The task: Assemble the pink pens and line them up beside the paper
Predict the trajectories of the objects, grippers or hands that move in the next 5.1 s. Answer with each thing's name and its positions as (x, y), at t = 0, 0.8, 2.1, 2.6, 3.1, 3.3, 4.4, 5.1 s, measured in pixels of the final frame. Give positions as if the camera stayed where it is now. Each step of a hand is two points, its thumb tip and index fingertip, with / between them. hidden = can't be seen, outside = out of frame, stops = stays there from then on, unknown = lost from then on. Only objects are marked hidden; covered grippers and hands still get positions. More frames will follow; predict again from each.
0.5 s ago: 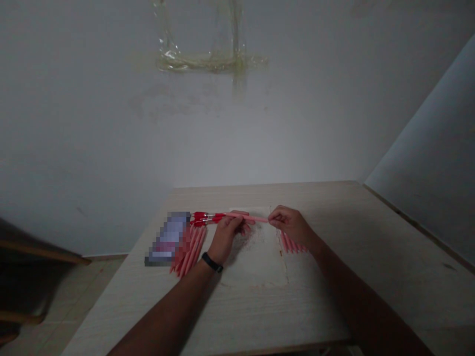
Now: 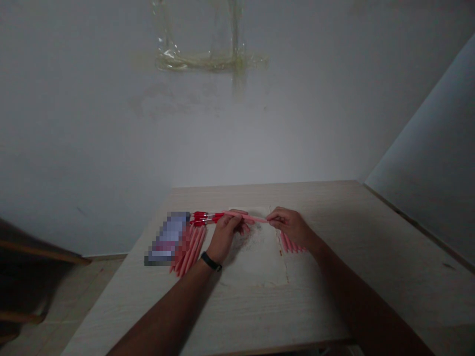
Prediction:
pink pen: (249, 218) (249, 220) (255, 226) (302, 210) (314, 226) (312, 228) stops
left hand: (242, 215)/(247, 216) (246, 217)/(250, 217) (257, 227)/(259, 227) (258, 242)/(259, 237) stops
right hand: (270, 223)/(267, 223) (271, 224)/(267, 225) (263, 234)/(263, 233) (310, 215)/(309, 218) (313, 220)/(314, 222) (310, 219)/(311, 220) (311, 225)/(310, 227) (309, 224)/(312, 230)

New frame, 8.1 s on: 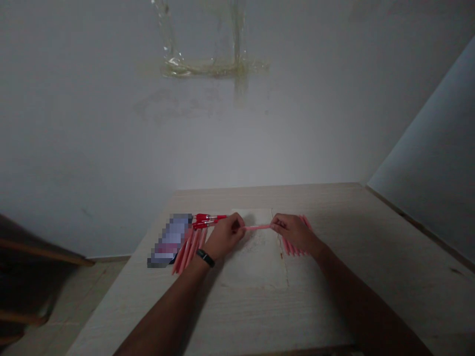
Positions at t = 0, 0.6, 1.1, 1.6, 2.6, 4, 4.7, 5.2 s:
pink pen: (258, 227) (257, 231) (258, 234) (256, 232) (253, 233) (251, 237) stops
short pink pen end piece: (275, 226) (268, 231) (269, 232) (267, 230) (266, 232) (263, 237) (264, 238) (267, 239)
left hand: (245, 230)/(244, 229) (254, 233)/(254, 233) (253, 235)/(255, 238) (255, 234)/(255, 234) (255, 234)/(256, 233) (254, 240)/(257, 237) stops
right hand: (272, 226)/(274, 232) (269, 230)/(269, 240) (266, 230)/(270, 239) (266, 231)/(266, 233) (266, 236)/(265, 230) (262, 238)/(262, 239) (263, 241)/(263, 238) (268, 242)/(259, 238)

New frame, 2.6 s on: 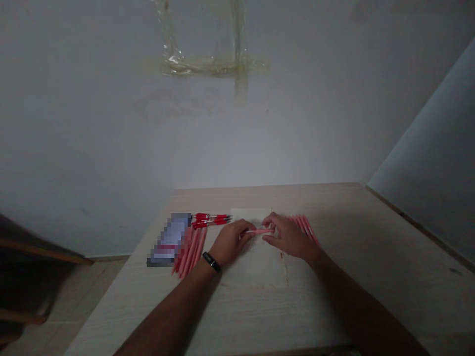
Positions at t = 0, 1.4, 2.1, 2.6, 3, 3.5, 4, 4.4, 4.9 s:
pink pen: (253, 232) (250, 236) (249, 237) (247, 235) (241, 226) (241, 230) (241, 232) (243, 227) (246, 235)
white pen refill: hidden (253, 236) (253, 237) (253, 236) (264, 223) (264, 223) (263, 223) (256, 232) (255, 236)
short pink pen end piece: (266, 231) (263, 236) (264, 237) (267, 239) (275, 231) (274, 230) (274, 230) (271, 237) (272, 237)
left hand: (255, 233)/(256, 233) (254, 239)/(257, 237) (253, 239)/(257, 237) (253, 238)/(254, 235) (246, 230)/(246, 227) (247, 235)/(246, 233) (246, 242)/(247, 235) (252, 234)/(254, 227) (254, 239)/(258, 235)
right hand: (266, 236)/(264, 229) (262, 237)/(262, 238) (263, 240)/(263, 238) (268, 241)/(259, 237) (276, 231)/(269, 228) (274, 231)/(268, 229) (273, 232)/(266, 228) (270, 239)/(263, 235) (269, 239)/(264, 236)

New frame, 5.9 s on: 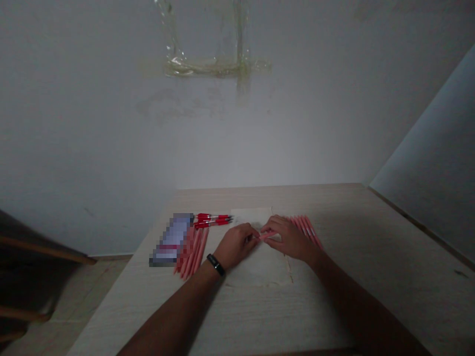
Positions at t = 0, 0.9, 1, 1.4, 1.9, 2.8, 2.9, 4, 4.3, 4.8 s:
white pen refill: (259, 237) (258, 235) (258, 234) (260, 230) stops
short pink pen end piece: (268, 234) (268, 231) (270, 230) (276, 224) (276, 224) (282, 221) (282, 220) (266, 233) stops
left hand: (258, 240)/(259, 241) (252, 237)/(254, 238) stops
right hand: (266, 240)/(265, 236) (269, 233)/(267, 232) (271, 232)/(269, 231) (278, 226)/(275, 224) (277, 226)/(274, 224) (281, 222)/(279, 220) (284, 221)/(282, 219) (271, 231)/(269, 228) (274, 229)/(271, 227) (274, 225)/(272, 223)

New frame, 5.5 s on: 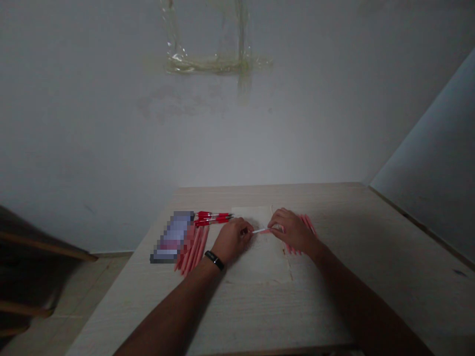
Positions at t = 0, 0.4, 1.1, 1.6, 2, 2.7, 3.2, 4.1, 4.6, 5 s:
pink pen: (245, 234) (245, 235) (244, 234) (248, 235) (249, 235) (241, 233) (242, 234) (252, 234) (254, 233) (255, 231)
white pen refill: (260, 230) (260, 230) (259, 228) (262, 233) (262, 237) (263, 244) stops
left hand: (249, 235)/(253, 235) (249, 233)/(254, 233) (248, 234)/(253, 234) (250, 237)/(255, 237) (253, 238)/(258, 237) (248, 233)/(245, 232) (248, 235)/(245, 233) (258, 235)/(256, 230) (257, 234)/(259, 227) (256, 233)/(258, 232)
right hand: (270, 229)/(270, 230) (275, 229)/(275, 230) (276, 235)/(276, 235) (270, 232)/(270, 231) (270, 238)/(269, 238) (276, 242)/(275, 242) (275, 232)/(275, 234) (267, 227)/(268, 225) (264, 228)/(267, 226) (263, 233)/(265, 232)

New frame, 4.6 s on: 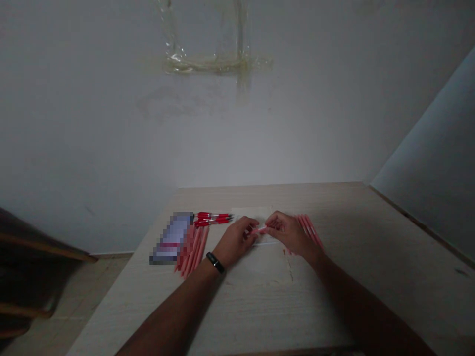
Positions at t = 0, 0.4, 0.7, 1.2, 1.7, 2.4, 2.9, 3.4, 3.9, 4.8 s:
right hand: (264, 229)/(268, 227) (263, 234)/(265, 232) (260, 237)/(262, 236) (264, 237)/(265, 235) (265, 234)/(266, 235) (264, 235)/(267, 237) (261, 234)/(266, 238) (268, 227)/(268, 229) (261, 232)/(262, 232) (262, 237)/(262, 233)

